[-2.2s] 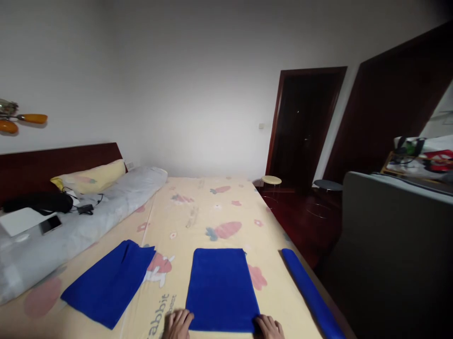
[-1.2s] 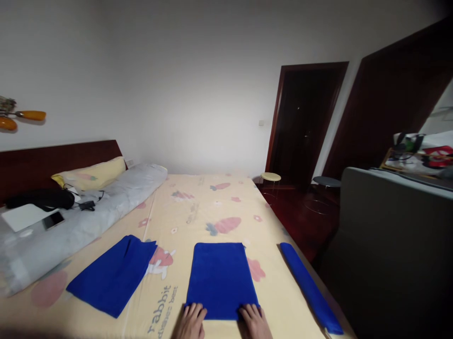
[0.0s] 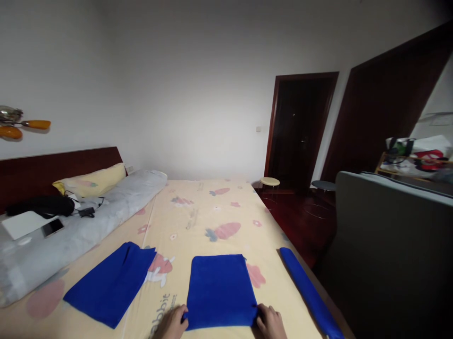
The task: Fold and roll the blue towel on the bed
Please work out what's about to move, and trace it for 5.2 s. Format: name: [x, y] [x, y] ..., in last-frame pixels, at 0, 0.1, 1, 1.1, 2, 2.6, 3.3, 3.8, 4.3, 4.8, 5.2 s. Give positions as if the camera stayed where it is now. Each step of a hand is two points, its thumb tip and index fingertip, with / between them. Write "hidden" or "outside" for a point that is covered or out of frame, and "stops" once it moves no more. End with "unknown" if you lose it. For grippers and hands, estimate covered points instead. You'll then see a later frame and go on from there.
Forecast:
blue towel: [221, 291] [220, 290] [222, 290] [221, 289] [218, 295] [218, 294] [218, 293] [217, 299] [217, 308] [218, 304] [218, 304]
right hand: [260, 315]/[255, 310] [260, 314]/[255, 308] [258, 328]/[249, 313] [258, 328]/[250, 313] [257, 312]/[251, 303] [226, 327]/[219, 314] [251, 315]/[242, 308] [251, 316]/[245, 313] [251, 316]/[244, 303] [221, 319]/[217, 313] [224, 316]/[218, 307]

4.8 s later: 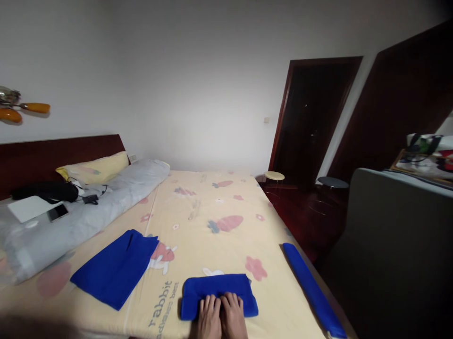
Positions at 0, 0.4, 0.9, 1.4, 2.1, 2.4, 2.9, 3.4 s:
left hand: [215, 318]/[219, 300] [212, 310]/[216, 297] [205, 307]/[208, 293] [190, 309]/[194, 294] [184, 310]/[190, 292] [185, 296]/[189, 285] [210, 305]/[215, 288] [193, 296]/[200, 286]
right hand: [222, 308]/[217, 302] [224, 306]/[219, 297] [229, 301]/[226, 295] [241, 299]/[238, 292] [248, 300]/[243, 294] [250, 297]/[244, 282] [226, 305]/[221, 289] [242, 295]/[236, 282]

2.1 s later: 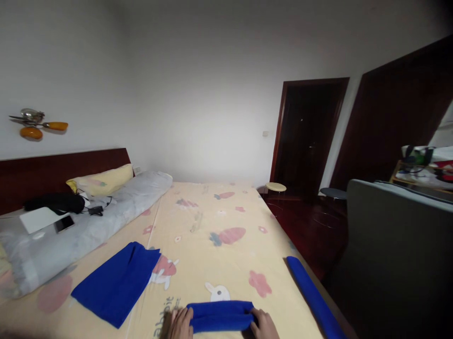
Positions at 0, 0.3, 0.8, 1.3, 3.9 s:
blue towel: [222, 315] [220, 312] [220, 309] [222, 306] [243, 306]
left hand: [186, 328]/[192, 310] [187, 313]/[190, 301] [213, 323]/[218, 305] [195, 314]/[202, 303] outside/[222, 337]
right hand: [252, 319]/[248, 312] [254, 315]/[248, 299] [229, 324]/[224, 307] [246, 314]/[239, 298] [245, 293]/[243, 283]

